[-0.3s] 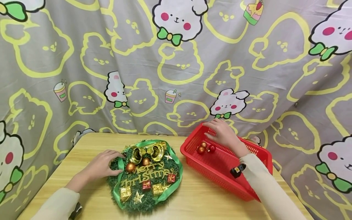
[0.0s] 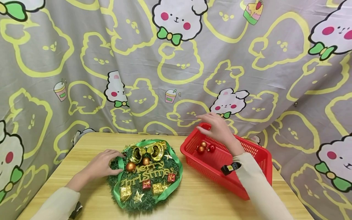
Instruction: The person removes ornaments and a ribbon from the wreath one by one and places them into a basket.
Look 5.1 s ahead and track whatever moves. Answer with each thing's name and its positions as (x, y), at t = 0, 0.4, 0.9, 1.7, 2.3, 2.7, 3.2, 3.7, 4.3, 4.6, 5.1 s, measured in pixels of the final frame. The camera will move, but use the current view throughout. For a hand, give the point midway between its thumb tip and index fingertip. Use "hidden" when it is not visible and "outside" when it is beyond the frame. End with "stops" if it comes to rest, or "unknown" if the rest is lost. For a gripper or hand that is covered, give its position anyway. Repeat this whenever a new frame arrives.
right hand: (197, 124) (172, 129) (146, 156) (130, 168) (129, 169) (129, 169) (129, 169) (128, 170) (130, 170) stops

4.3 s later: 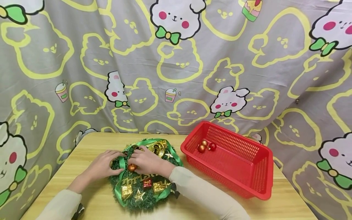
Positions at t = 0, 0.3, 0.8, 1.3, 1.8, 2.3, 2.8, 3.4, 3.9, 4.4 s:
copper-gold ball ornament: (132, 167) (132, 167) (133, 165) (134, 165) (145, 163) (156, 160) (163, 156) (178, 145) (196, 136) (206, 134)
right hand: (131, 169) (131, 169) (132, 167) (134, 167) (144, 165) (156, 162) (163, 158) (179, 147) (197, 138) (208, 136)

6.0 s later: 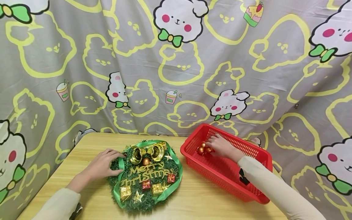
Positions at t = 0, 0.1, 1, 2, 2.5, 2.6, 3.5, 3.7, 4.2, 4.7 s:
right hand: (209, 151) (209, 151) (209, 152) (209, 149) (201, 140) (199, 139) (165, 142) (156, 149) (145, 161) (144, 164)

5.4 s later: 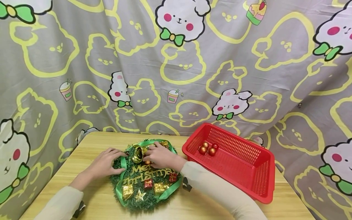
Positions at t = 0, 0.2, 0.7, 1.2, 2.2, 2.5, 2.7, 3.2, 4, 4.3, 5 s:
copper-gold ball ornament: (148, 161) (148, 162) (148, 162) (148, 162) (147, 162) (146, 162) (146, 162) (146, 162) (147, 162) (149, 161) (157, 157)
right hand: (145, 164) (145, 163) (146, 163) (145, 163) (146, 163) (147, 161) (145, 160) (144, 164) (145, 162) (146, 161) (155, 157)

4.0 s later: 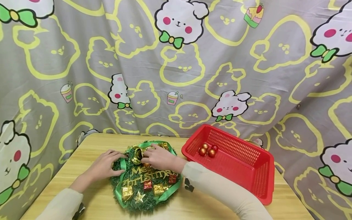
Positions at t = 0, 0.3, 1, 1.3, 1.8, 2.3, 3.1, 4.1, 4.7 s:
copper-gold ball ornament: (147, 163) (148, 162) (156, 158) (163, 150) (180, 139) (197, 135) (211, 141) (209, 146) (209, 147)
right hand: (144, 163) (145, 162) (154, 158) (162, 151) (179, 141) (198, 136) (212, 144) stops

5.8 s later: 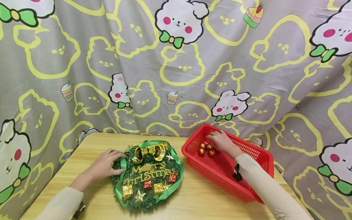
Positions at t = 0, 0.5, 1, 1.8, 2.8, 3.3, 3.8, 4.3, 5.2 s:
green satin ribbon: (147, 144) (147, 144) (147, 144) (147, 144) (145, 144) (146, 144) (146, 143) (146, 141) (145, 134)
right hand: (209, 142) (202, 137) (182, 131) (151, 130) (145, 143) (151, 145) (149, 147) (148, 145) (145, 134)

